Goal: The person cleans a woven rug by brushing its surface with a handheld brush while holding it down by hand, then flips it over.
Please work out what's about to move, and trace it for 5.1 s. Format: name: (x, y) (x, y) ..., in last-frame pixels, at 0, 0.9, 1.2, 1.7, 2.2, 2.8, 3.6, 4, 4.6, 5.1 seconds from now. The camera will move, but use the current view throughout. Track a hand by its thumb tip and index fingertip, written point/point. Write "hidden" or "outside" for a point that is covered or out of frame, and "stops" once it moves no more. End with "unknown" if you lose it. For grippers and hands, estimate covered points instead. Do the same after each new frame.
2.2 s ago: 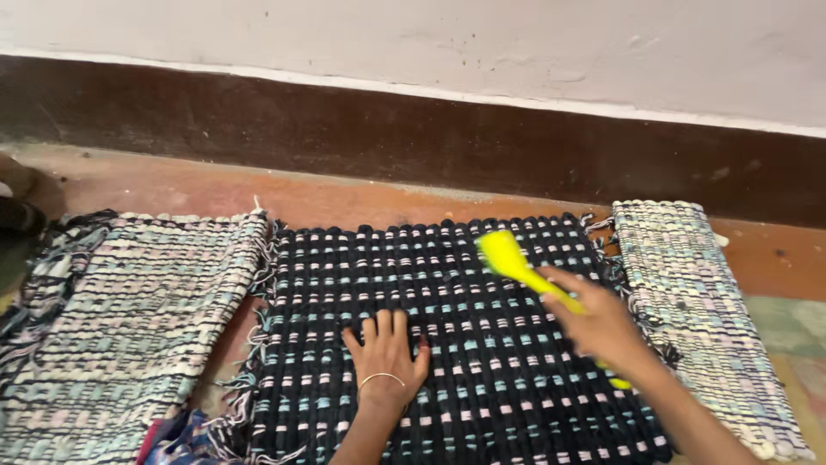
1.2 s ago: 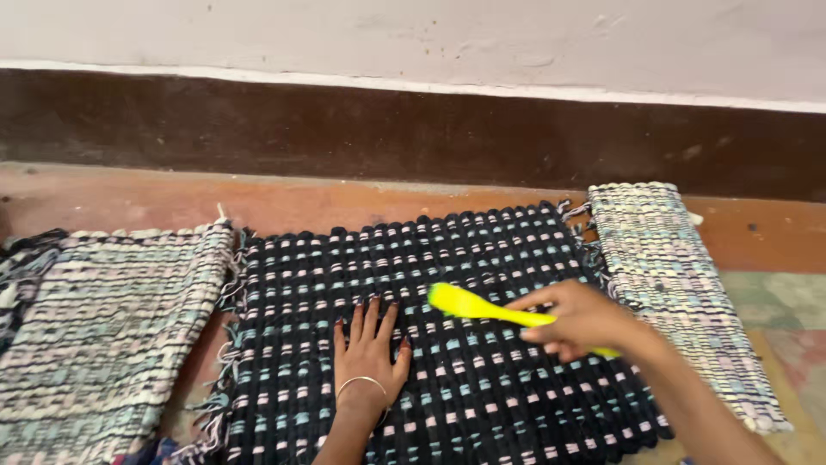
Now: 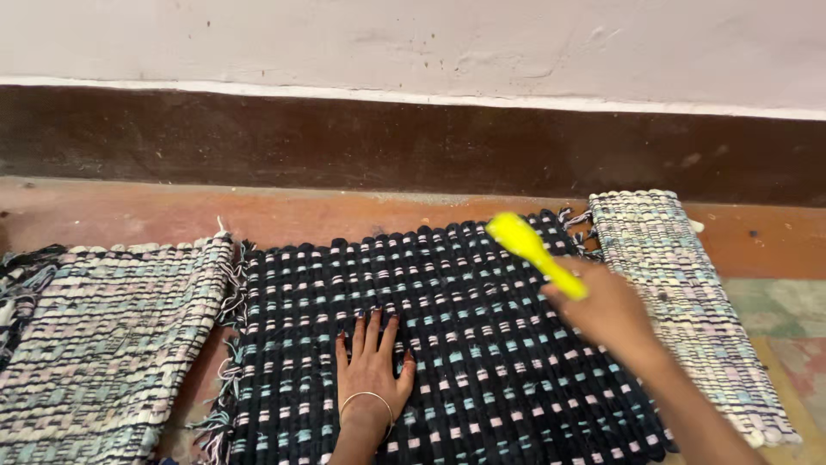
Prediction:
yellow-green handheld brush: (552, 270) (512, 283) (547, 239) (554, 238) (544, 251) (583, 250) (550, 246) (581, 250) (545, 247) (539, 282)
left hand: (408, 357)/(389, 318) (409, 354)/(390, 312) (417, 323)/(394, 292) (428, 321)/(410, 287) (433, 325)/(425, 291) (433, 322)/(425, 286) (433, 322)/(423, 284) (433, 322)/(422, 286) (433, 322)/(423, 283) (427, 307)/(418, 275)
right hand: (547, 296)/(551, 268) (525, 302)/(516, 280) (541, 259)/(548, 235) (564, 251)/(558, 239) (547, 259)/(546, 256) (591, 258)/(591, 258) (542, 262)/(543, 240) (574, 263)/(577, 251) (542, 258)/(543, 241) (545, 303)/(538, 280)

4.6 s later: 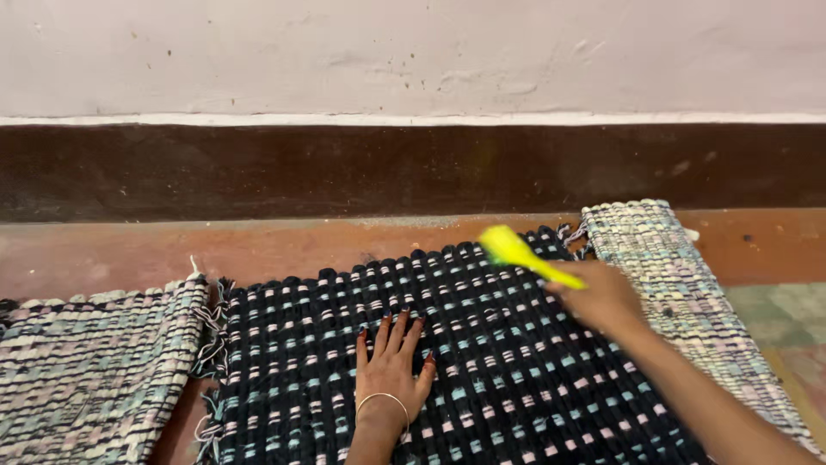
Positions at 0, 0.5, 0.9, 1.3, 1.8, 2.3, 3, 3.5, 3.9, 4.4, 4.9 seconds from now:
yellow-green handheld brush: (547, 271) (543, 311) (512, 352) (494, 379) outside (458, 415) (388, 439) (530, 364) (520, 366) (458, 371) (435, 332)
left hand: (431, 359)/(418, 315) (424, 342)/(412, 306) (399, 434)/(369, 368) outside/(345, 396) outside/(342, 386) outside/(344, 381) outside/(345, 380) outside/(357, 369) (294, 440)/(239, 347) outside/(270, 370) outside/(248, 374)
right hand: (545, 284)/(544, 264) (552, 335)/(542, 309) (508, 379)/(517, 347) (488, 398)/(494, 363) outside/(406, 448) (460, 464)/(467, 403) outside/(399, 406) (516, 375)/(517, 344) (505, 382)/(511, 349) (449, 394)/(450, 365) (420, 341)/(429, 310)

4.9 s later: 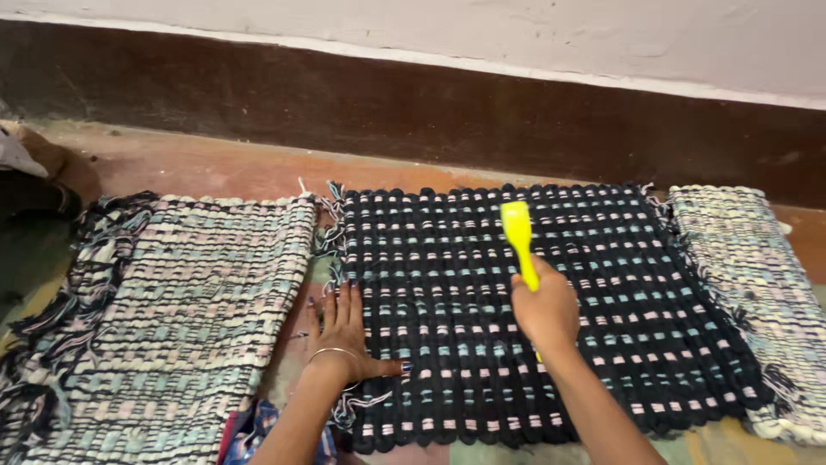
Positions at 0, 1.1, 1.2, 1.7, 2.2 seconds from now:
yellow-green handheld brush: (528, 269) (460, 230) (470, 220) (407, 211) (480, 237)
left hand: (403, 376)/(348, 285) (377, 348)/(333, 278) (381, 343)/(337, 279) (389, 339)/(348, 275) (389, 337)/(344, 278)
right hand: (515, 274)/(523, 249) (447, 239)/(459, 217) (451, 232)/(462, 214) (392, 226)/(399, 203) (470, 248)/(475, 224)

